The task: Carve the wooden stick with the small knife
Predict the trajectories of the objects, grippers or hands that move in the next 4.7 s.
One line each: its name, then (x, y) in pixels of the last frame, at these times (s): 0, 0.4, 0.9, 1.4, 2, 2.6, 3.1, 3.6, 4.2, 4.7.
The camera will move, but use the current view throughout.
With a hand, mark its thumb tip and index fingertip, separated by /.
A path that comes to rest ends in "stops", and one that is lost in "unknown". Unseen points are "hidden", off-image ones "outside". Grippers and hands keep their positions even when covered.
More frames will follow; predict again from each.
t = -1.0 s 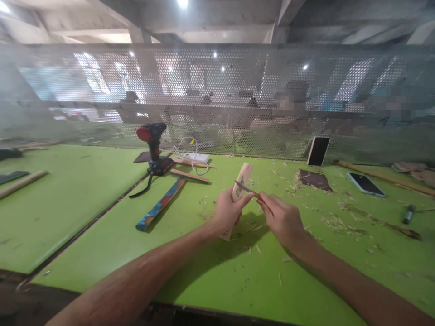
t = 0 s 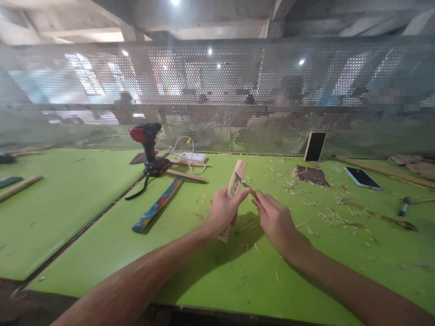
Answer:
small carving knife: (250, 190) (250, 192) (252, 186) (275, 174) (256, 186) (259, 185) (262, 184) (268, 182) (277, 174) (267, 181)
left hand: (250, 189)/(240, 202) (251, 189)/(241, 201) (248, 191)/(239, 202) (246, 203)/(242, 206) (244, 201)/(240, 204) stops
right hand: (256, 201)/(246, 190) (256, 208)/(246, 188) (260, 195)/(251, 188) (279, 178)/(272, 177) (264, 191)/(255, 190) (267, 188)/(259, 187) (269, 187)/(261, 186) (272, 183)/(265, 182) (284, 177)/(277, 176) (271, 185)/(264, 182)

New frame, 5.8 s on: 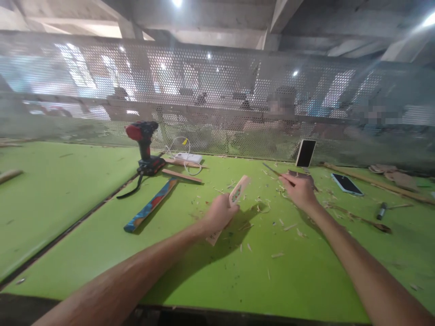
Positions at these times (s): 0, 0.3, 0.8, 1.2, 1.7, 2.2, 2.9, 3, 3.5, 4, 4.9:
light wooden stick: (228, 209) (229, 209) (230, 208) (236, 210) (229, 205) (230, 209) (220, 204) (217, 203) (209, 195) (210, 193) (212, 192)
small carving knife: (279, 175) (252, 190) (254, 188) (283, 176) (288, 176) (281, 177) (279, 178) (279, 178) (278, 179) (277, 179) (277, 208)
left hand: (237, 207)/(238, 205) (237, 207)/(239, 207) (238, 209)/(237, 209) (244, 214)/(243, 214) (241, 204)/(239, 200) (240, 202)/(238, 199) (233, 187)/(232, 184) (232, 181)/(225, 182) (225, 171)/(210, 177) stops
right hand: (282, 177)/(278, 175) (257, 192)/(249, 190) (259, 190)/(254, 190) (284, 179)/(280, 181) (284, 174)/(284, 183) (280, 178)/(278, 182) (277, 180)/(276, 184) (277, 180)/(276, 185) (276, 179)/(274, 184) (274, 179)/(273, 185) (284, 220)/(288, 218)

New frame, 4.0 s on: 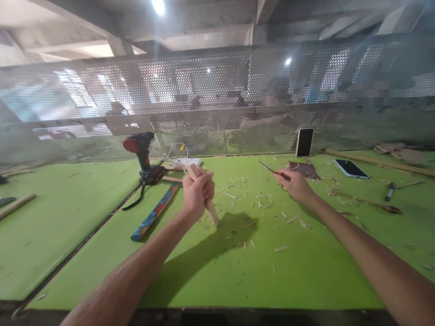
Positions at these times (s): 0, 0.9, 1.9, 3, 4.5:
small carving knife: (275, 172) (278, 202) (231, 188) (248, 187) (247, 192)
left hand: (216, 171)/(203, 179) (220, 170)/(206, 177) (204, 183)/(200, 185) (228, 193)/(229, 200) (236, 197)/(238, 202)
right hand: (272, 173)/(273, 178) (286, 213)/(290, 210) (231, 196)/(234, 197) (245, 192)/(244, 192) (246, 197)/(242, 196)

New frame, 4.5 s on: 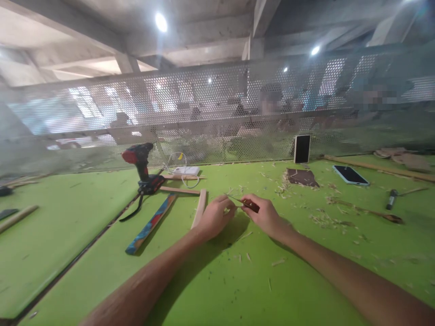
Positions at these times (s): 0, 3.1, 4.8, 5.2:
small carving knife: (243, 202) (241, 209) (245, 212) (246, 215)
left hand: (232, 207)/(234, 212) (234, 210)/(236, 218) (234, 211)/(237, 218) (232, 216)/(233, 224)
right hand: (242, 207)/(238, 206) (239, 210)/(239, 218) (240, 214)/(245, 219) (239, 216)/(244, 224)

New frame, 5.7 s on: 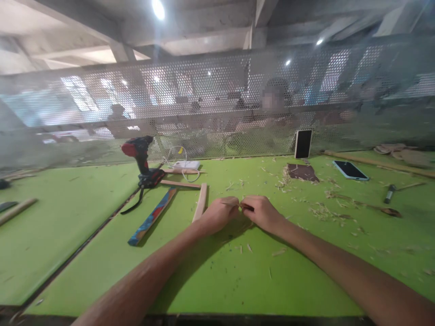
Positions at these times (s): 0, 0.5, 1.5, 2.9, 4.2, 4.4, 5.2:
small carving knife: (245, 206) (253, 197) (245, 194) stops
left hand: (236, 207)/(236, 214) (232, 201)/(238, 200) (237, 204)/(240, 207) (236, 206)/(238, 209) (243, 211)/(241, 213) stops
right hand: (240, 209)/(243, 216) (243, 197)/(243, 201) (239, 199)/(241, 204) (239, 201)/(243, 208) (240, 203)/(241, 209) stops

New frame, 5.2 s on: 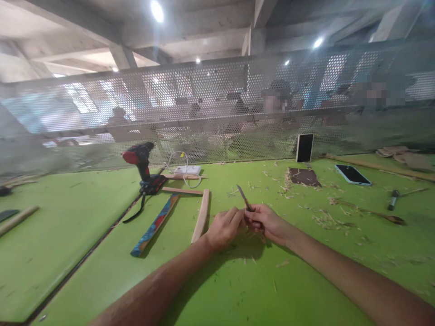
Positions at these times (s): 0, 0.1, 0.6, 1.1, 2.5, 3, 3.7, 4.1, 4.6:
left hand: (243, 218)/(244, 220) (243, 218)/(244, 219) (242, 214)/(243, 215) (236, 206)/(239, 204) (243, 215)/(245, 215) (240, 212)/(243, 216) (239, 213)/(240, 216) (238, 213)/(238, 217) (235, 207)/(235, 212)
right hand: (241, 214)/(243, 216) (240, 215)/(244, 217) (240, 213)/(244, 215) (246, 207)/(250, 211) (243, 211)/(242, 215) (240, 215)/(242, 217) (239, 214)/(241, 213) (240, 213)/(245, 216) (247, 202)/(249, 212)

